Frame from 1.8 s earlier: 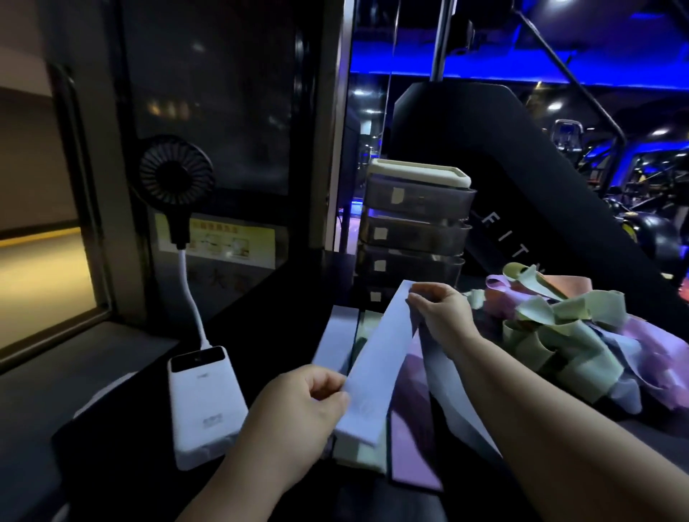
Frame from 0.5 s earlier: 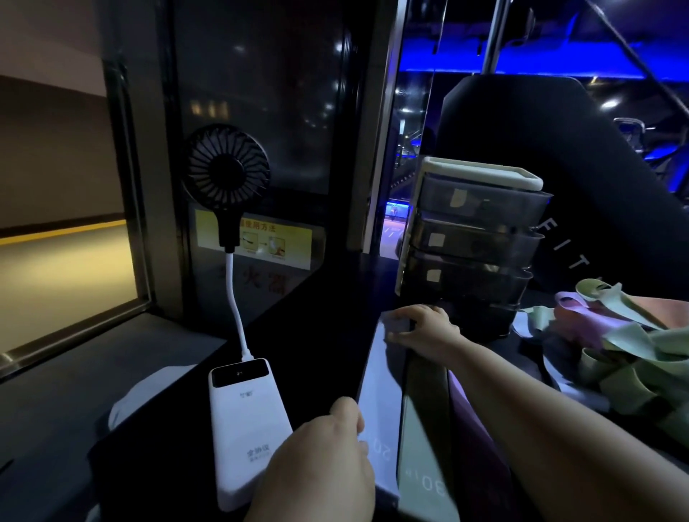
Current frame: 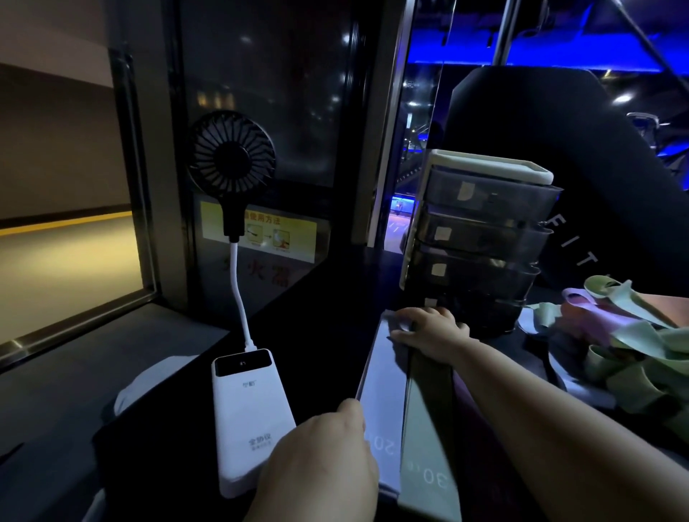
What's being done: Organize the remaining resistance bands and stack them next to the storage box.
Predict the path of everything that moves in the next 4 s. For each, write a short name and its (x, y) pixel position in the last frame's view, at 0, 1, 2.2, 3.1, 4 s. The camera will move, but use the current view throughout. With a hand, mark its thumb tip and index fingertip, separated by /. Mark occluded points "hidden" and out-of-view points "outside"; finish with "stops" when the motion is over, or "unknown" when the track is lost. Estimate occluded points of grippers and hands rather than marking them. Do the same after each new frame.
green resistance band: (651, 340) (651, 340) (662, 335) (673, 363) outside

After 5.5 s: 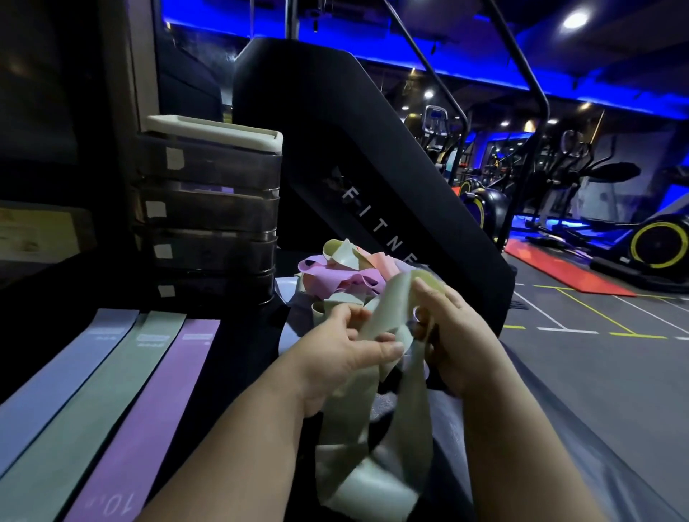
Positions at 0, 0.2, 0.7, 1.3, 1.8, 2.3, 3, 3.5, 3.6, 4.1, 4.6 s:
green resistance band: (377, 393) (373, 391) (388, 370) (435, 368) (443, 360) (435, 347) (448, 347) (444, 348) (438, 342) (334, 389) (115, 418)
left hand: (406, 353)/(384, 320) (390, 310)/(391, 317) (370, 349)/(381, 336) (387, 382)/(383, 374) (370, 408)/(381, 377) (351, 363)/(356, 359) (357, 381)/(364, 377) (358, 362)/(354, 362) (352, 357)/(350, 362) (244, 443)/(222, 444) (19, 512)/outside
right hand: (405, 277)/(400, 289) (432, 265)/(394, 285) (444, 291)/(436, 276) (489, 291)/(492, 289) (511, 303)/(514, 309) (504, 297)/(507, 304) (533, 307)/(535, 305) (526, 303)/(528, 305) (525, 301)/(528, 304) (442, 294)/(457, 289) (312, 281)/(341, 268)

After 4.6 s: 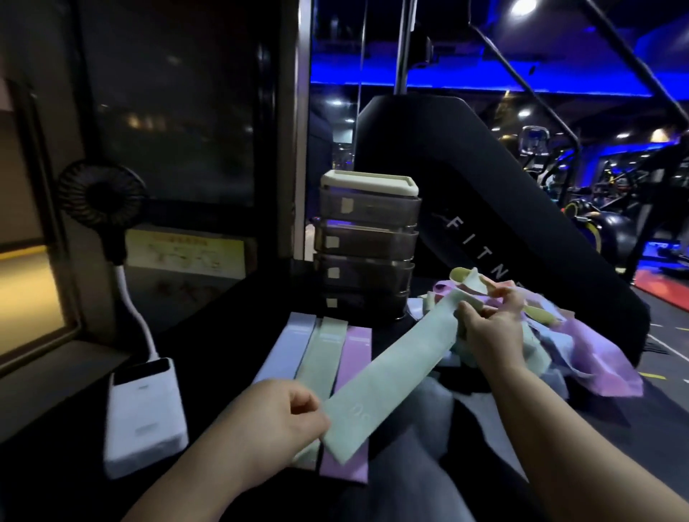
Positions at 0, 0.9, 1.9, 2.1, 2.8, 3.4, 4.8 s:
green resistance band: (393, 371) (315, 380) (317, 389) (314, 389) (314, 394) (311, 377) (311, 377)
left hand: (333, 419)/(324, 430) (282, 407)/(270, 406) (277, 410)/(271, 404) (276, 414)/(272, 406) (278, 415)/(271, 408) (290, 394)/(272, 390) (483, 316)/(488, 324)
right hand: (464, 301)/(489, 292) (350, 315)/(340, 305) (338, 317)/(344, 317) (335, 310)/(340, 311) (333, 317)/(338, 316) (347, 318)/(353, 315) (527, 345)/(528, 325)

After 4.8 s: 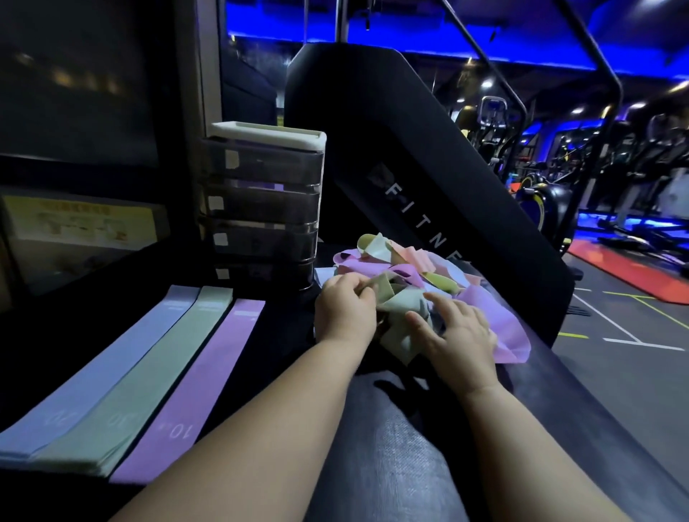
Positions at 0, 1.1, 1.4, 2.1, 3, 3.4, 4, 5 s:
green resistance band: (375, 246) (375, 246) (379, 249) (426, 197) (408, 423) (372, 406) (426, 409) (507, 400)
peach pink resistance band: (412, 257) (412, 257) (401, 254) (426, 226) (404, 348) (408, 460) stops
purple resistance band: (371, 268) (371, 268) (371, 268) (397, 254) (379, 445) (369, 485) stops
left hand: (370, 283)/(374, 291) (364, 244)/(360, 255) (372, 244)/(359, 244) (405, 181)/(406, 183) (358, 380)/(362, 384) (355, 361)/(363, 357) (423, 385)/(433, 370) (439, 428)/(449, 419)
right hand: (411, 313)/(423, 291) (421, 248)/(427, 252) (407, 245)/(417, 240) (465, 188)/(469, 190) (459, 389)/(479, 359) (376, 401)/(373, 368) (434, 337)/(430, 351) (611, 338)/(600, 336)

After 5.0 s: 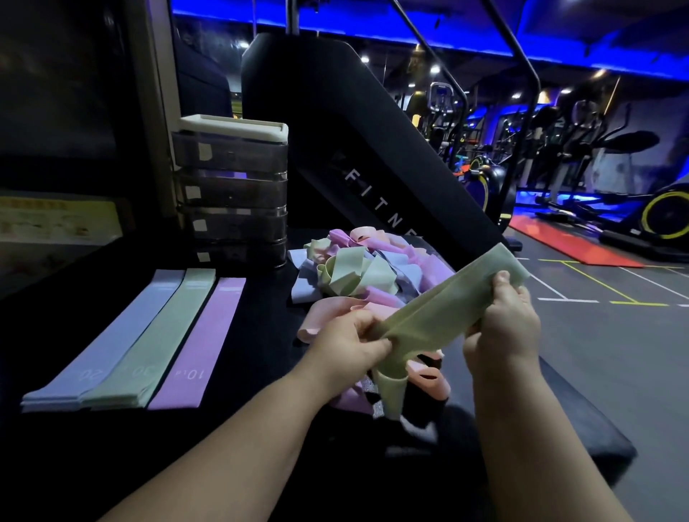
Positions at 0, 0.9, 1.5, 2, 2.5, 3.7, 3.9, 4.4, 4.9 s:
green resistance band: (436, 317) (388, 314) (393, 301) (392, 308) (399, 305) (348, 314) (317, 324) (231, 308) (160, 315)
left hand: (393, 345)/(399, 337) (380, 283)/(362, 300) (340, 301)/(332, 298) (361, 294)/(364, 296) (346, 317)/(337, 308) (305, 327)/(293, 315) (259, 332)/(259, 314) (143, 350)/(138, 343) (72, 374)/(71, 385)
right hand: (498, 270)/(490, 269) (388, 305)/(397, 285) (404, 301)/(414, 291) (398, 309)/(407, 294) (416, 303)/(426, 290) (377, 305)/(376, 298) (375, 271)/(349, 278) (305, 256)/(301, 250) (219, 247)/(219, 243)

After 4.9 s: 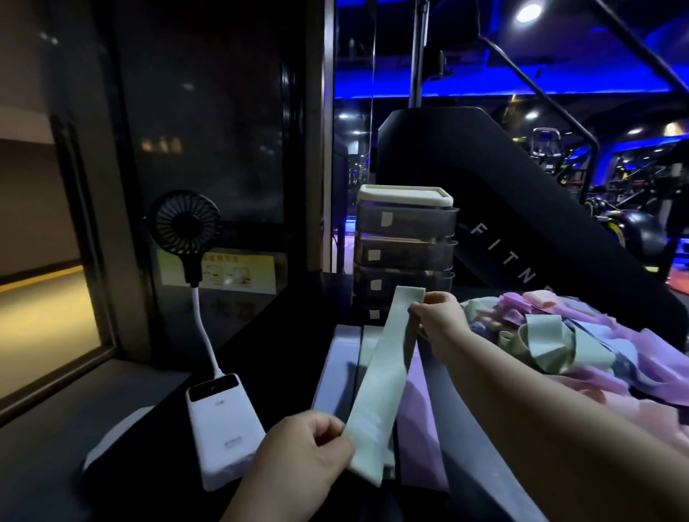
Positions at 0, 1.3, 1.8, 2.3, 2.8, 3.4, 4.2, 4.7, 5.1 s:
green resistance band: (385, 379) (375, 398) stops
peach pink resistance band: (635, 414) (635, 414) (635, 414) (635, 414) (635, 414) (614, 419) (670, 440) (670, 442) outside
left hand: (353, 437)/(353, 449) (358, 420)/(346, 412) (348, 422)/(343, 414) (388, 403)/(369, 398) (542, 439)/(520, 425) (555, 390)/(525, 376) (561, 370)/(562, 380) (576, 363)/(585, 372) (657, 345)/(671, 352)
right hand: (409, 309)/(409, 305) (373, 339)/(376, 330) (376, 330)/(379, 324) (402, 330)/(406, 334) (533, 364)/(545, 369) (601, 428)/(612, 402) outside outside (674, 395)/(637, 364)

